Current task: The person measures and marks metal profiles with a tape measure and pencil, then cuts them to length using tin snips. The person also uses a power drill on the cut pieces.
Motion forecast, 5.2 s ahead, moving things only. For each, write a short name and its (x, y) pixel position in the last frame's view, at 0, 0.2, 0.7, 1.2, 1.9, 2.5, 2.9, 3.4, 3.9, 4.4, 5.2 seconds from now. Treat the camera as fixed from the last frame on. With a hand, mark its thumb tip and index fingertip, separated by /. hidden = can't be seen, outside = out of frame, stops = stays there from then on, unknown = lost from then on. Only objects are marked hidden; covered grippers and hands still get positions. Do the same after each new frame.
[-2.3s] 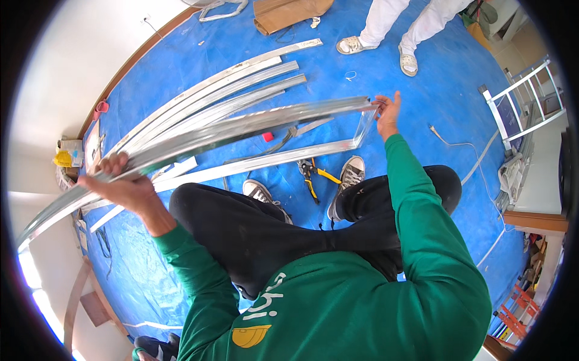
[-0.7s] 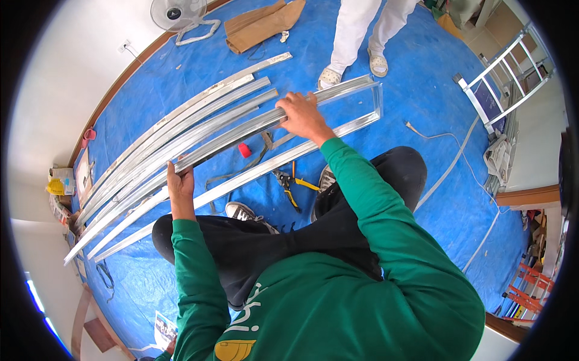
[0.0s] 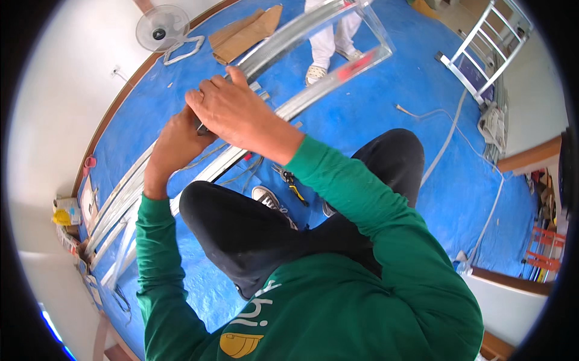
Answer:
long straight metal channel: (201, 122) (192, 124) (173, 94) (196, 144) (201, 130) (196, 153) (189, 158) (226, 126) (230, 137) (231, 138) (226, 148)
L-shaped bent metal channel: (237, 153) (245, 128) (224, 124) (239, 164) (234, 165) (230, 161) (232, 147) (248, 157) (275, 122) (294, 113) (277, 141)
yellow-handled tin snips: (289, 180) (289, 180) (289, 180) (289, 180) (317, 173) (326, 122) (328, 117) (342, 123) (344, 133) (339, 134) (344, 139)
left hand: (217, 131)/(205, 97) (199, 136)/(190, 106) (184, 108)/(167, 79) (200, 161)/(186, 138) (203, 141)/(194, 124) (217, 160)/(186, 152) (203, 168)/(170, 154) (285, 101)/(260, 96) (285, 115)/(258, 104) (288, 120)/(260, 103) (294, 123)/(267, 106)
right hand: (213, 115)/(204, 105) (340, 37)/outside (318, 29)/(322, 31) (308, 183)/(318, 154) (323, 182)/(321, 177) (337, 158)/(324, 142) (344, 157)/(333, 140) (353, 157)/(342, 144) (361, 169)/(344, 150) (353, 166)/(342, 148) (354, 165)/(348, 157)

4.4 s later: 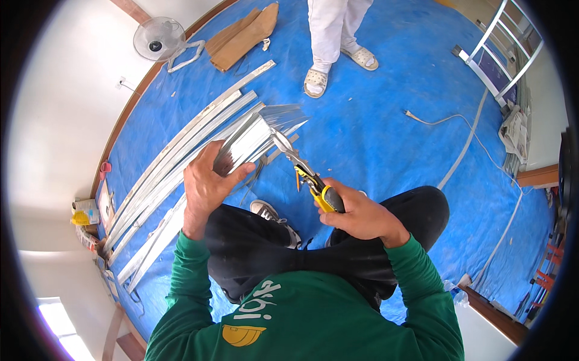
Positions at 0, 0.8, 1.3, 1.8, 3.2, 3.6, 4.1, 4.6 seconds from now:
long straight metal channel: (194, 191) (190, 201) (191, 209) (193, 208) (174, 206) (163, 197) (169, 205) (162, 248)
L-shaped bent metal channel: (280, 137) (265, 168) hidden hidden (252, 185) stops
yellow-handled tin snips: (311, 179) (315, 185) (311, 182) (311, 191) (303, 198) (325, 182) (298, 202) (298, 202)
left hand: (252, 167)/(225, 147) (258, 170)/(232, 149) (257, 179)/(236, 156) (265, 184)/(242, 158) (239, 165)/(220, 144) (194, 165)/(186, 145) (171, 208)/(168, 192) (166, 253)/(160, 240)
right hand: (323, 217)/(316, 193) (320, 220)/(321, 204) (318, 221)/(320, 201) (312, 225)/(313, 211) (297, 220)/(307, 216) (322, 193)/(338, 181) (271, 192)/(280, 186) (229, 199)/(205, 189)

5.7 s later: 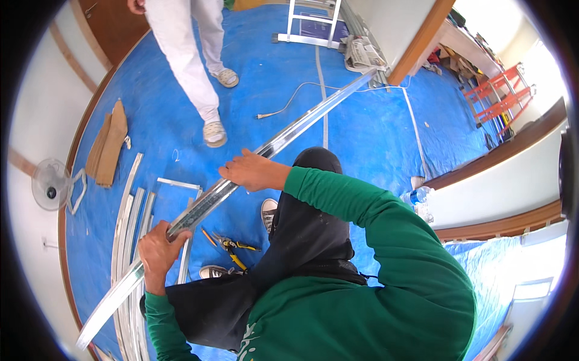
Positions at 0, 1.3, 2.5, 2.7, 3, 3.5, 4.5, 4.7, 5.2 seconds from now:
long straight metal channel: (222, 190) (222, 143) (278, 126) (274, 131) (274, 135) (259, 144) stops
left hand: (185, 236)/(167, 234) (183, 246)/(170, 225) (178, 275)/(164, 251) (177, 273)/(163, 247) (177, 272)/(165, 247) (174, 261)/(165, 237) (179, 254)/(168, 239) (183, 253)/(174, 238) (250, 255)/(242, 240)
right hand: (241, 177)/(229, 171) (286, 134)/(274, 117) (317, 138)/(310, 131) (316, 144)/(309, 140) (307, 148)/(303, 145) (326, 97)/(329, 100) (228, 143)/(221, 135) (242, 202)/(233, 194) (259, 244)/(254, 240)

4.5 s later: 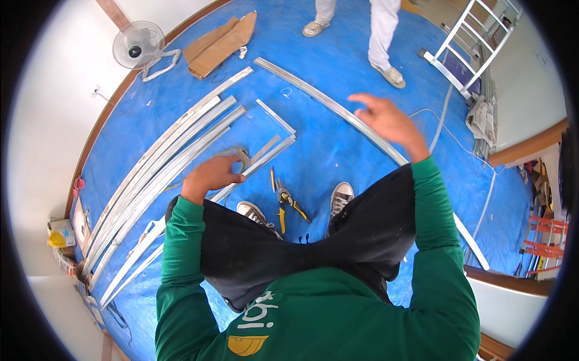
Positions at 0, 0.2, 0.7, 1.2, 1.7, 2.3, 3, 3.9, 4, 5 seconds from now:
left hand: (244, 181)/(241, 161) (250, 183)/(247, 164) (302, 223)/(303, 206) (303, 221)/(301, 204) (300, 220)/(299, 207) (282, 204)/(283, 187) (239, 147)/(243, 138) (260, 151)/(262, 141) (256, 152)/(257, 141) (242, 155)/(242, 144)
right hand: (363, 120)/(359, 108) (338, 176)/(332, 163) (317, 220)/(315, 214) (312, 220)/(315, 213) (313, 224)/(316, 217) (303, 211)/(304, 208) (345, 146)/(345, 129) (360, 142)/(367, 143) (359, 141)/(367, 142) (369, 147)/(376, 147)

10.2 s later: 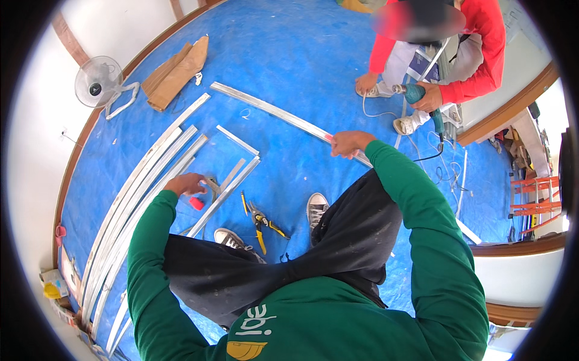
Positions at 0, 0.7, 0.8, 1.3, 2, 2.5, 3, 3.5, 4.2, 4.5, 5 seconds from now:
teal corded power drill: (416, 94) (416, 94) (416, 94) (378, 44) (285, 124) (276, 167) (289, 168) (302, 202) (311, 226) (311, 226) (310, 231)
left hand: (205, 193)/(203, 182) (207, 191)/(206, 182) (209, 191)/(209, 184) (223, 181)/(221, 169) (209, 130)/(253, 123) (230, 144)/(246, 150) (281, 208)/(284, 195) (275, 300)/(293, 262) (288, 227)/(283, 215) (285, 230)/(277, 221) (283, 233)/(277, 223)
right hand: (331, 154)/(339, 155) (435, 85)/(457, 75) (446, 77)/(460, 67) (392, 77)/(388, 78) (310, 156)/(316, 139) (285, 198)/(277, 184) (289, 192)/(287, 176) (293, 237)/(282, 221) (316, 228)/(308, 220) stops

